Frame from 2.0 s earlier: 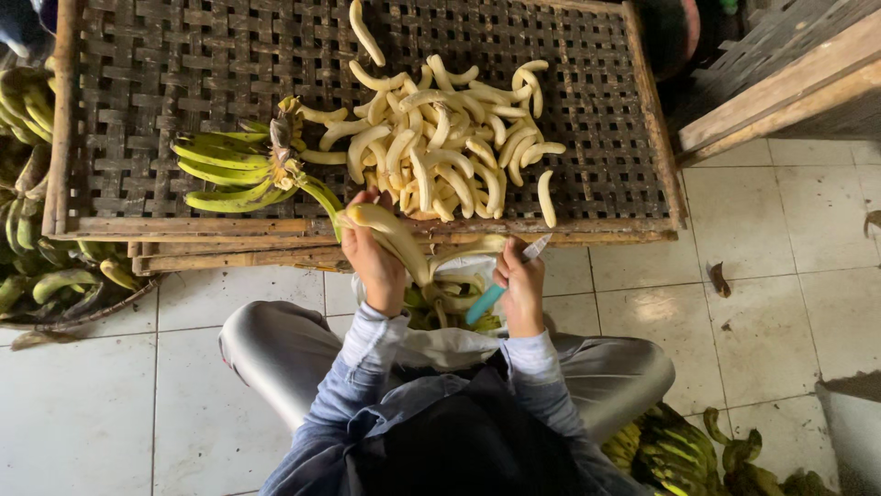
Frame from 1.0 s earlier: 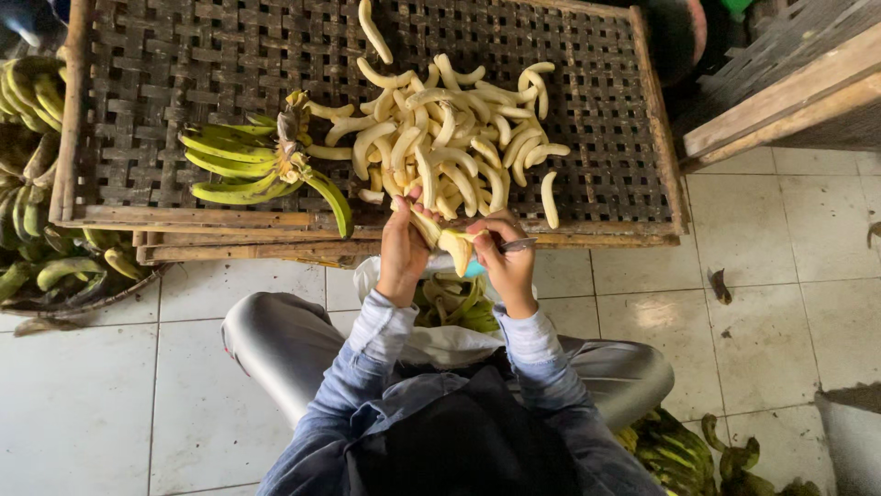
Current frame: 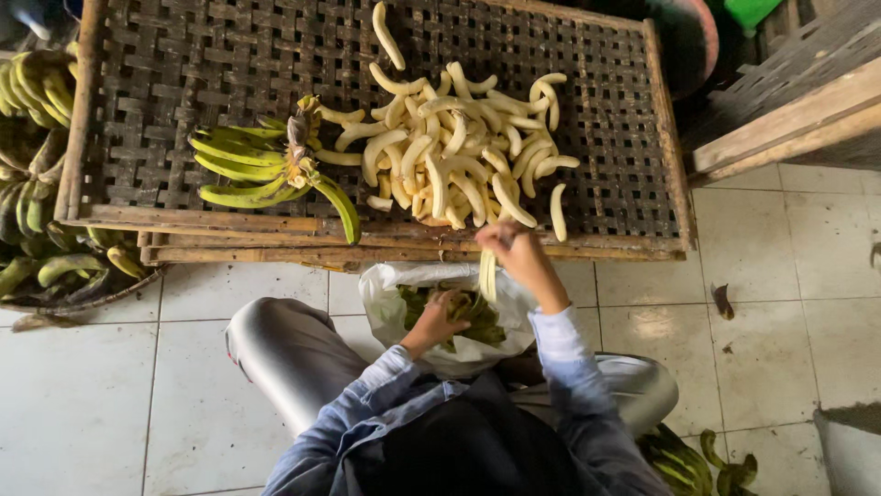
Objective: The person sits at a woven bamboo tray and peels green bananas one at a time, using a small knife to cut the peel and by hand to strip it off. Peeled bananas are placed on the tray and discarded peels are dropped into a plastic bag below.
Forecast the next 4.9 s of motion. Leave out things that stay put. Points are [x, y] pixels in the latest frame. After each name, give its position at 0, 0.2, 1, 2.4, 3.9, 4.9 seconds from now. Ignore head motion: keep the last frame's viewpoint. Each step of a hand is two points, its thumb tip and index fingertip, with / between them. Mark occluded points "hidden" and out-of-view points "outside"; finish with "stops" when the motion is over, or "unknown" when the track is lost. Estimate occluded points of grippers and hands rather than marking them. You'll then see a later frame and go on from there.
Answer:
small knife with teal handle: hidden hidden hidden [479, 292] [515, 287] [503, 297]
banana: [341, 204] [340, 202] [412, 232] [442, 238] [458, 257] [428, 272]
banana peel: [487, 274] [462, 298] hidden hidden hidden hidden
left hand: [470, 311]/[462, 286] [382, 231]/[367, 227] [424, 246]/[416, 226] [420, 211]/[443, 210] [440, 248]/[458, 252] [428, 263]/[450, 255]
right hand: [482, 240]/[483, 238] [462, 303]/[468, 292] [463, 244]/[468, 218] [453, 293]/[461, 278] [487, 259]/[488, 247] [490, 262]/[485, 259]

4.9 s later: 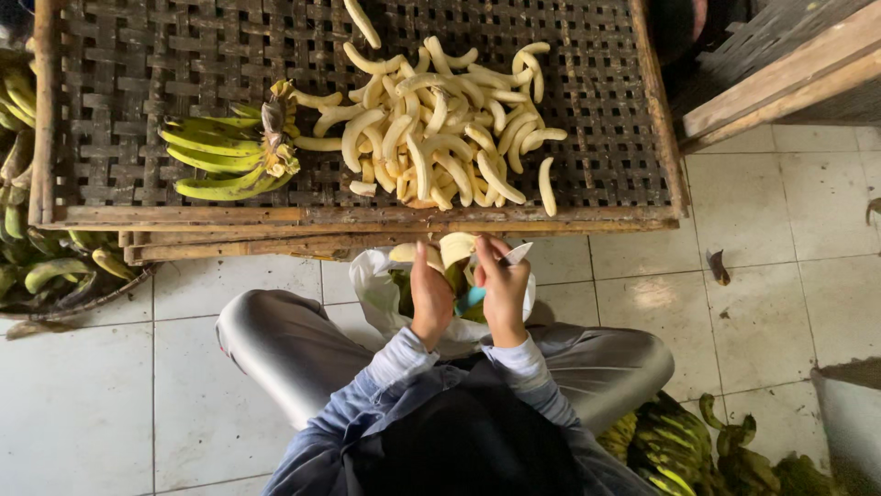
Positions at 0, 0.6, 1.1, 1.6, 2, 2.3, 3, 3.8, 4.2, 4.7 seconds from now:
small knife with teal handle: [496, 276] [530, 291] [513, 274] [490, 251] [465, 227] [474, 227] [486, 293] [481, 265] [480, 251] [489, 276]
banana: [417, 255] [415, 85] [426, 74] [426, 74] [426, 74] [426, 74] [426, 74] [426, 74] [426, 74] hidden
banana: hidden hidden hidden [288, 142] [423, 196] [441, 219] [410, 270] [439, 234] [446, 217] [441, 99]
banana peel: [458, 248] [487, 281] [467, 279] hidden hidden hidden hidden hidden hidden hidden
left hand: [418, 246]/[440, 237] [389, 116]/[342, 76] [213, 106]/[156, 108] [312, 142]/[318, 118] [420, 214]/[415, 174] [437, 238]/[448, 201] [420, 289]/[401, 251] [419, 204]/[437, 192] [438, 212]/[445, 197] [434, 147]/[382, 84]
right hand: [480, 241]/[475, 239] [517, 263]/[512, 259] [477, 274]/[477, 271] [439, 279]/[454, 249] [461, 224]/[473, 190] [468, 231]/[476, 202] [476, 245]/[478, 274] [469, 229]/[463, 234] [478, 210]/[465, 209] [473, 276]/[477, 275]

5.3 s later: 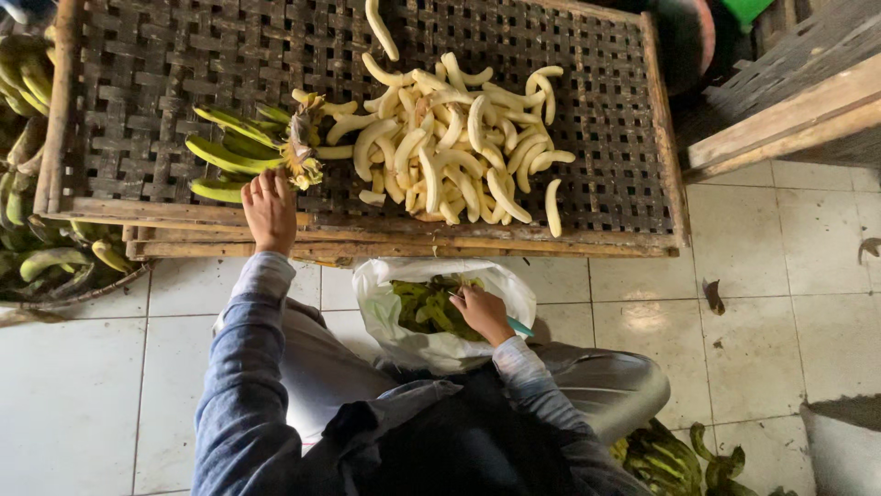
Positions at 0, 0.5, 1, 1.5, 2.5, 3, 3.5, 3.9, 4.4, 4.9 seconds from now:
small knife with teal handle: [496, 316] [496, 322] [487, 303] [472, 272] [478, 286] [504, 279] [507, 283] [493, 298] [482, 265] [487, 260]
banana: [234, 192] [294, 218] [260, 213] [410, 263] [423, 246] [429, 262] [464, 256] [412, 248] [442, 250] [453, 222]
left hand: [303, 185]/[276, 150] [301, 161]/[284, 171] [276, 175]/[247, 191] [321, 219]/[355, 228] [430, 211]/[438, 194] [445, 242]/[440, 224] [468, 265]/[466, 225] [392, 250]/[400, 211] [424, 239]/[440, 230] [472, 231]/[446, 208]
right hand: [449, 296]/[460, 297] [444, 301]/[453, 303] [424, 293]/[428, 288] [464, 276]/[481, 241] [440, 274]/[451, 265] [482, 278]/[498, 252] [474, 256]/[480, 245] [504, 255]/[500, 258] [459, 255]/[465, 239] [481, 234]/[476, 232]

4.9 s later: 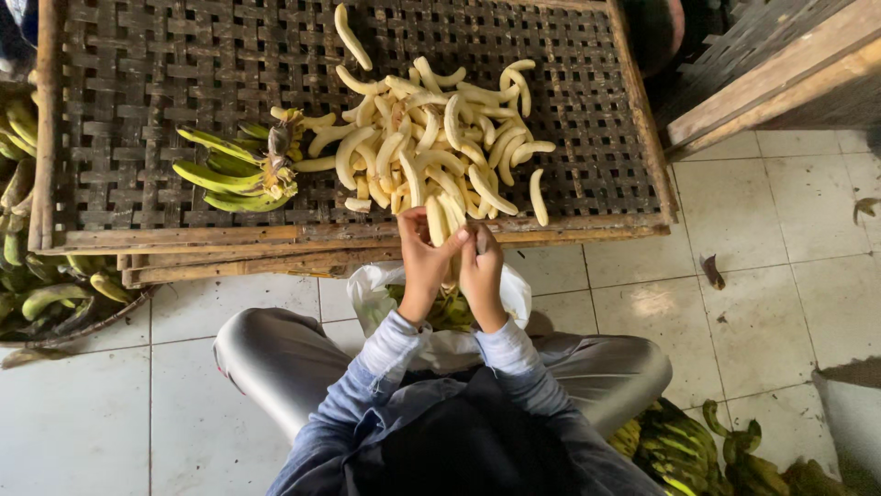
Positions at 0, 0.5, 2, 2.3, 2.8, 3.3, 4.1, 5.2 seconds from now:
small knife with teal handle: [478, 255] [530, 243] hidden [473, 239] [474, 243] [483, 283] hidden hidden
banana: [439, 220] [401, 215] [411, 97] stops
banana: hidden hidden [339, 138] [425, 225] [435, 241] [426, 272] [430, 244] [398, 144]
left hand: [459, 228]/[432, 208] [390, 207]/[391, 196] [349, 158]/[336, 128] [429, 245]/[419, 216] [430, 251]/[432, 237] [434, 266]/[416, 251] [414, 242]/[426, 223] [417, 136]/[419, 130]
right hand: [469, 230]/[464, 229] [513, 223]/[505, 230] [449, 251]/[459, 232] [470, 240]/[476, 208] [471, 245]/[472, 229] [482, 230]/[472, 264] [449, 245]/[456, 242] [478, 266]/[482, 272]

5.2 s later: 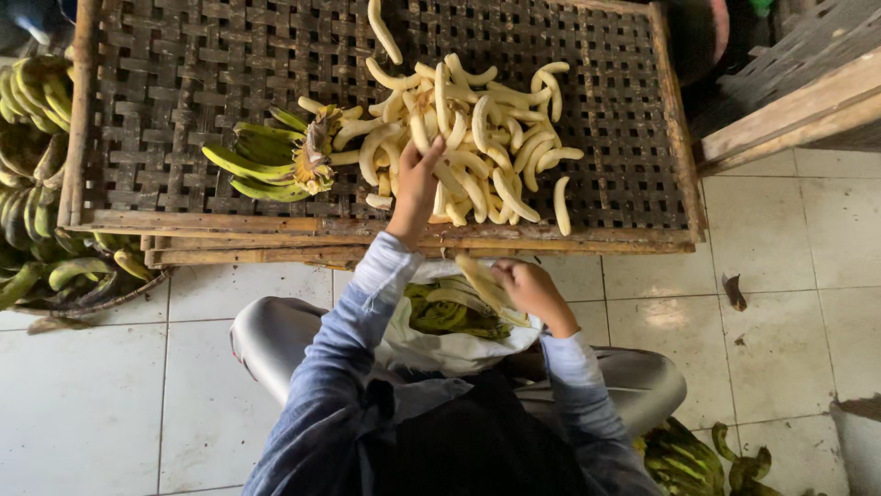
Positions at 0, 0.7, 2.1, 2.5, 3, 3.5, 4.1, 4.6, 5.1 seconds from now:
small knife with teal handle: hidden [522, 317] [453, 253] [467, 250] [485, 247] [505, 286] [513, 264] [526, 271] [505, 283]
bunch of green bananas: [277, 157] [295, 155] [318, 165] stops
banana: [424, 143] [453, 140] stops
banana: [244, 165] [260, 138] [202, 196] [429, 235] [444, 250] [414, 248] [470, 245] [422, 243] [448, 239]
left hand: [443, 134]/[445, 128] [265, 130]/[225, 117] [221, 187]/[179, 194] [426, 254]/[409, 219] [442, 261]/[440, 235] [424, 265]/[396, 226] [466, 251]/[466, 228] [416, 253]/[418, 220] [431, 214]/[446, 208]
right hand: [494, 270]/[497, 276] [528, 265]/[513, 278] [431, 248]/[436, 222] [465, 251]/[466, 213] [477, 254]/[478, 238] [508, 256]/[494, 271] [479, 255]/[495, 232] [530, 239]/[527, 249] [477, 276]/[482, 261]

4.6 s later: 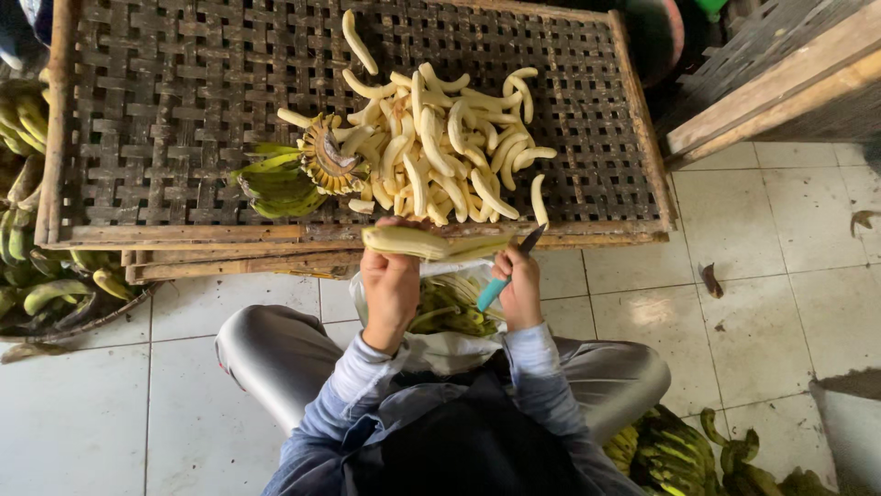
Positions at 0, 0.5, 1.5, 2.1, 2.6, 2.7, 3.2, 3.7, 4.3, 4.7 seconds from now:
small knife with teal handle: [509, 269] [488, 279] [467, 229] [534, 265] hidden hidden hidden [426, 217] [446, 229] hidden
banana: [405, 242] [431, 240] [420, 231] [419, 226] [492, 176] stops
banana: hidden hidden hidden hidden hidden hidden [337, 154] [390, 215] [426, 240] [438, 234]
banana peel: hidden hidden hidden [498, 278] [475, 302] [473, 302] hidden hidden hidden hidden
left hand: [399, 252]/[400, 220] [413, 216]/[427, 210] [428, 248]/[414, 176] [414, 200]/[418, 188] [270, 182]/[231, 202] [296, 197]/[269, 200] [339, 150]/[349, 119] [404, 221]/[385, 202] [440, 246]/[418, 222] [437, 243]/[433, 216]
right hand: [511, 237]/[509, 247] [461, 274]/[465, 260] [455, 206]/[447, 209] [506, 264]/[501, 267] [477, 298]/[485, 300] [472, 300]/[483, 303] [469, 284]/[479, 262] [429, 223]/[428, 188] [441, 235]/[447, 214] [453, 223]/[461, 218]

